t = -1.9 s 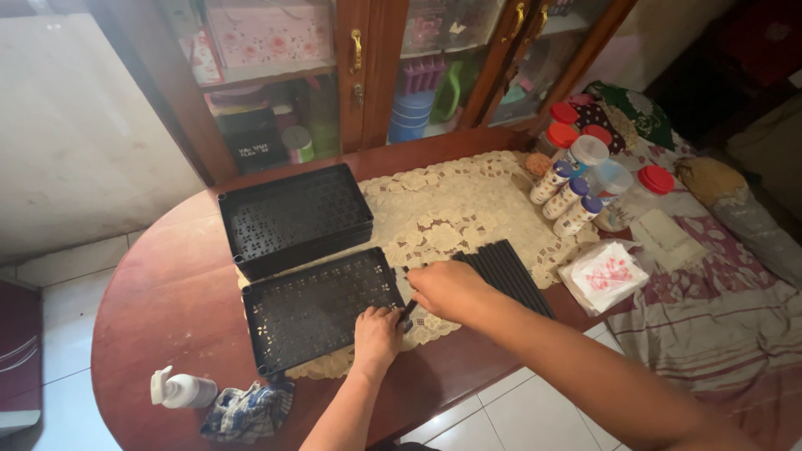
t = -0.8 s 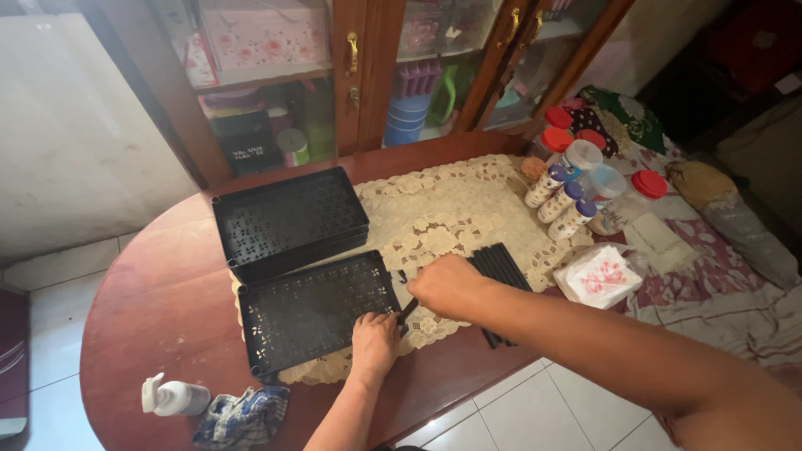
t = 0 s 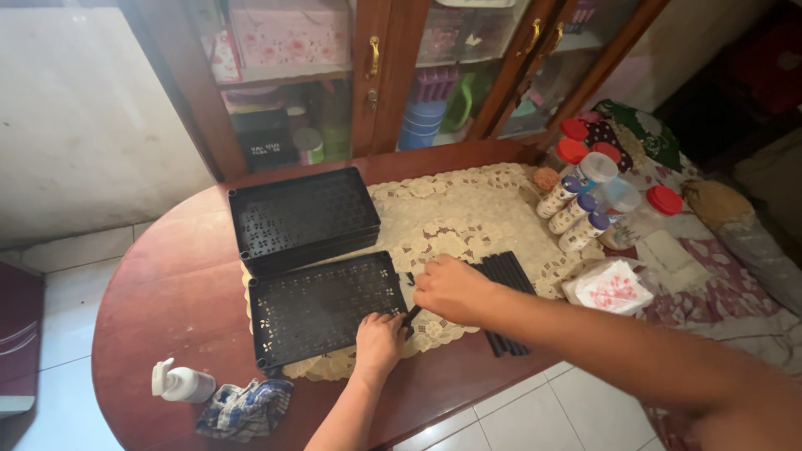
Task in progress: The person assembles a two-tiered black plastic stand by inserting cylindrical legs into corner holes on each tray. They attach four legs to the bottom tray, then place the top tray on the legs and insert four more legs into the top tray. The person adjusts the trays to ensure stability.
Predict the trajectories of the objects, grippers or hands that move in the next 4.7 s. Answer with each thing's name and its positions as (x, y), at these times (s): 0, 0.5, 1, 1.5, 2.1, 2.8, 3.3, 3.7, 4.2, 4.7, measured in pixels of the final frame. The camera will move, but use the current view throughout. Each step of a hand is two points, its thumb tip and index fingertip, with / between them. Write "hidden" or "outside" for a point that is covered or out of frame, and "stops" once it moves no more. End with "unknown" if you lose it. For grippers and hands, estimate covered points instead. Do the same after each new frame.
black cylindrical leg: (415, 311) (412, 312) (414, 310) (413, 311) (411, 310) (424, 295) stops
black cylindrical leg: hidden hidden hidden hidden hidden hidden (475, 301) (472, 302) (484, 226) (318, 309)
left hand: (404, 329)/(404, 316) (403, 327)/(403, 314) (405, 329)/(404, 317) (405, 329)/(403, 316) (402, 328)/(402, 314) (404, 330)/(399, 310) (314, 332)/(295, 309) (279, 360)/(245, 346) (284, 364)/(258, 340) (285, 373)/(258, 351)
right hand: (430, 302)/(431, 300) (435, 302)/(434, 302) (434, 299)/(432, 298) (439, 303)/(439, 303) (437, 305)/(434, 302) (477, 253)/(485, 266) (486, 335)/(497, 331) (487, 342)/(495, 338) (512, 266)/(515, 261) (349, 306)/(348, 295)

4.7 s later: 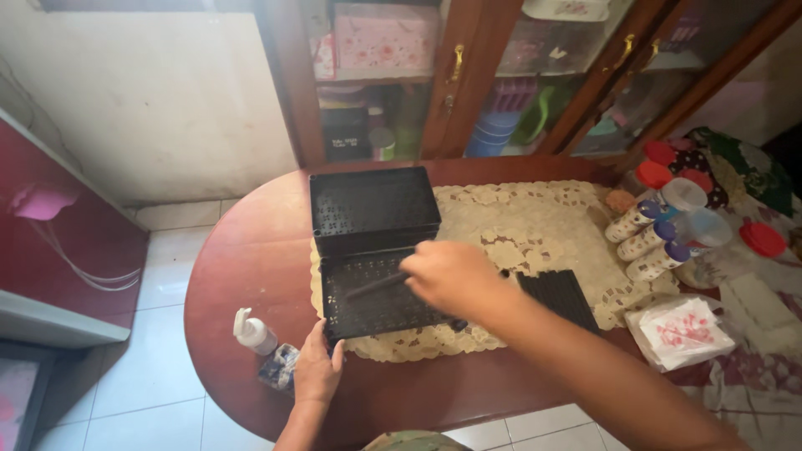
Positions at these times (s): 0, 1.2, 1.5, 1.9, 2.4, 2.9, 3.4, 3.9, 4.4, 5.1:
black perforated plastic tray: (380, 292) (389, 284) (389, 284) (389, 284) (405, 306) (410, 303) (387, 287) (392, 281) (386, 274) (387, 277)
black cylindrical leg: (382, 283) (321, 309) (317, 313) (320, 315) (321, 318) (320, 317) (318, 316) (317, 315) (315, 292) (320, 318)
left hand: (341, 342)/(321, 318) (336, 340)/(324, 324) (334, 337)/(328, 335) (333, 336)/(330, 327) (335, 332)/(331, 322) (364, 351)/(332, 330) (344, 341)/(326, 333) (341, 327)/(317, 299) (349, 327)/(306, 300) (346, 330)/(325, 304)
right hand: (411, 283)/(411, 274) (324, 315)/(320, 304) (319, 324)/(317, 318) (333, 320)/(336, 317) (327, 322)/(331, 317) (318, 317)/(320, 315) (312, 327)/(312, 321) (310, 313)/(309, 299) (320, 305)/(316, 295) (333, 313)/(334, 312)

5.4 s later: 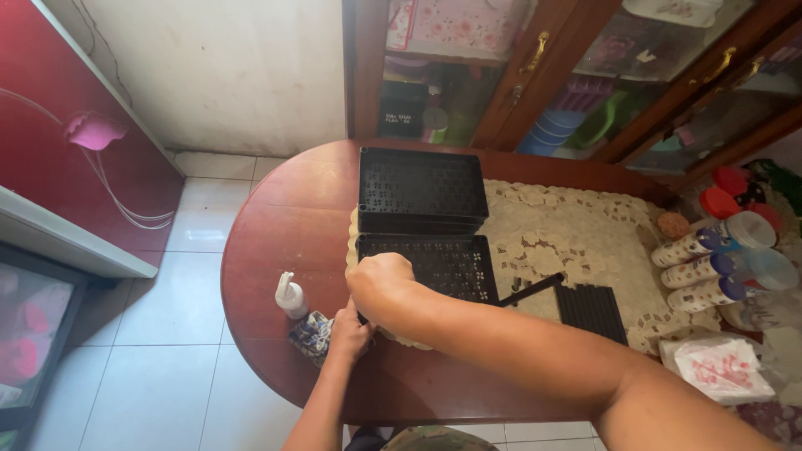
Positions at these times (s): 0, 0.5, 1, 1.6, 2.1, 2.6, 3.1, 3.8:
black cylindrical leg: (531, 289) (531, 289) (531, 289) (531, 289) (531, 289) (531, 289) (531, 289) (549, 321)
left hand: (380, 316)/(367, 289) (383, 316)/(363, 290) (378, 314)/(368, 304) (368, 306)/(368, 305) (376, 314)/(373, 311) (371, 313)/(370, 310) (376, 307)/(369, 307) (374, 301)/(360, 297)
right hand: (371, 300)/(373, 294) (374, 299)/(373, 293) (370, 306)/(368, 304) (360, 296)/(361, 289) (367, 303)/(367, 303) (367, 303)/(367, 299) (369, 306)/(368, 299) (544, 300)/(562, 291)

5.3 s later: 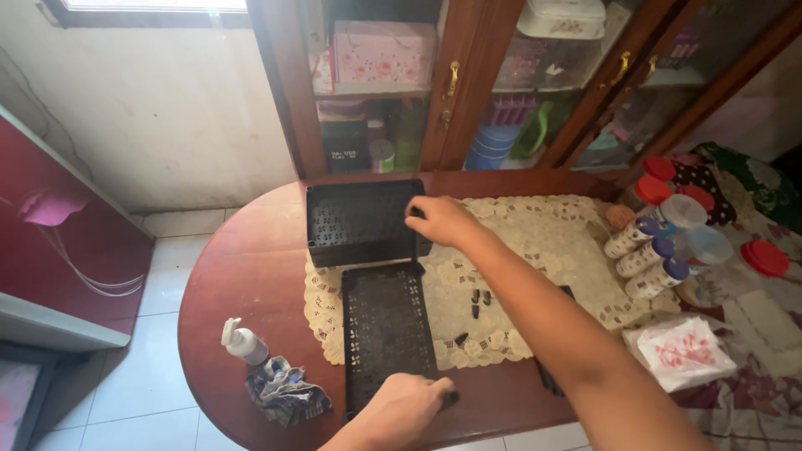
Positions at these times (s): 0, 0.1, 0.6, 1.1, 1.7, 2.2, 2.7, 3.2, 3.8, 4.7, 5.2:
black perforated plastic tray: (387, 335) (388, 330) (387, 320) (392, 339) (400, 332) (403, 331) (408, 298) (387, 287) (392, 293) stops
black cylindrical leg: (415, 238) (408, 231) (407, 224) (411, 224) (408, 232) (381, 230) (331, 234) (312, 234) (316, 237) stops
black cylindrical leg: (442, 396) (453, 389) (469, 365) (469, 369) (472, 372) (490, 347) (494, 242) (454, 220) stops
left hand: (434, 408)/(440, 395) (445, 389)/(448, 382) (469, 375)/(462, 364) (426, 297)/(426, 291) (412, 222)/(402, 213) (390, 216)/(374, 218) (336, 227)/(320, 226) (318, 226)/(306, 222) (322, 245)/(305, 240) (362, 321)/(352, 321) (394, 334)/(389, 328)
right hand: (408, 221)/(411, 214) (398, 217)/(400, 209) (402, 210)/(404, 204) (421, 226)/(421, 204) (465, 389)/(458, 364) (481, 355)/(477, 348) (490, 238)/(487, 242) (453, 211)/(457, 221) (466, 244)/(469, 240) (543, 355)/(545, 354) (530, 346)/(542, 341)

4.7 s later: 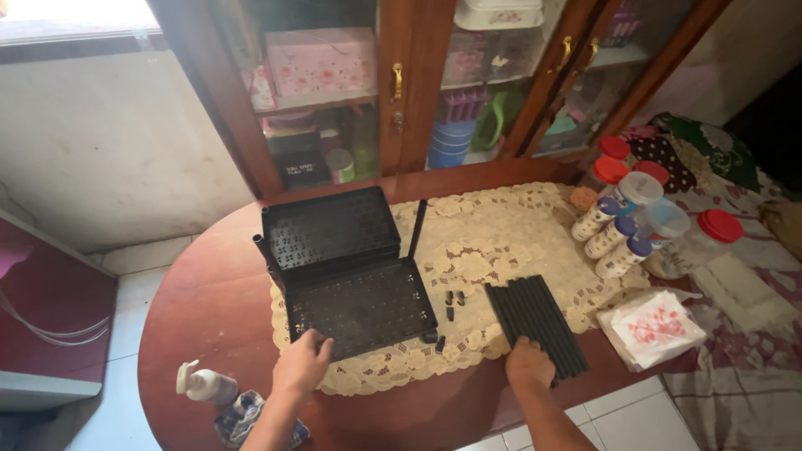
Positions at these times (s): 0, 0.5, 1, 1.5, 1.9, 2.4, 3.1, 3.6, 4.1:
black cylindrical leg: (500, 318) (494, 315) (473, 306) (457, 311) (449, 313) (437, 313) stops
left hand: (330, 341)/(320, 342) (362, 351)/(357, 346) (379, 355)/(380, 333) (376, 346)/(379, 335) (376, 346)/(380, 336) (378, 349)/(380, 338) stops
right hand: (520, 349)/(523, 347) (506, 342)/(518, 335) (501, 311)/(502, 304) (482, 306)/(476, 308) (474, 310)/(471, 308) (446, 307)/(447, 307) (459, 298)/(458, 297) (456, 300)/(453, 298) (458, 306)/(455, 307)

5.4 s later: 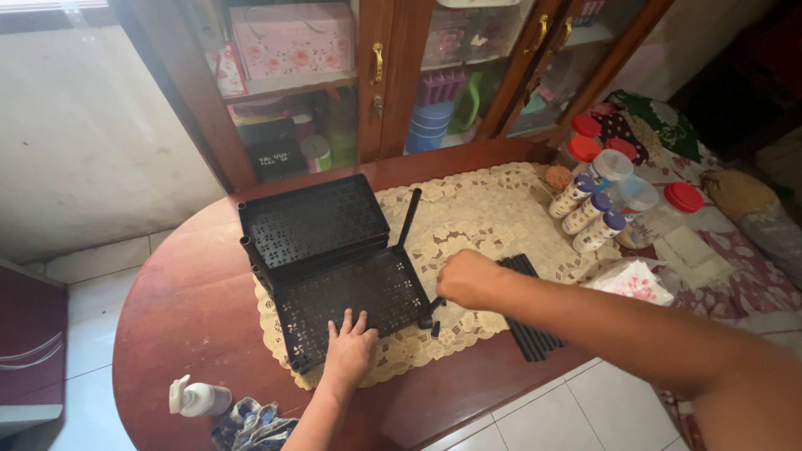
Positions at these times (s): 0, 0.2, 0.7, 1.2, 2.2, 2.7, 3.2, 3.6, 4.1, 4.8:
black perforated plastic tray: (351, 306) (352, 306) (352, 306) (353, 307) (349, 306) (348, 306) (351, 304) (352, 303) (356, 305) (375, 295)
black cylindrical leg: (439, 301) (439, 302) (437, 300) (440, 299) (438, 291) (434, 294) (455, 284) stops
black cylindrical leg: hidden hidden hidden hidden hidden hidden hidden (504, 306) (501, 307) (522, 316)
left hand: (372, 343)/(374, 333) (372, 345)/(374, 335) (372, 345)/(374, 337) (373, 341)/(375, 334) (371, 342)/(372, 336) (372, 347)/(371, 339) (370, 347)/(365, 327) (297, 357)/(281, 345) (297, 360)/(292, 348) (323, 348)/(308, 333)
right hand: (454, 290)/(455, 291) (460, 291)/(459, 294) (461, 290)/(458, 288) (435, 277)/(437, 272) (442, 266)/(445, 281) (446, 259)/(442, 279) (509, 269)/(496, 281) (510, 347)/(522, 336) (516, 347)/(525, 340) (500, 353)/(516, 347)

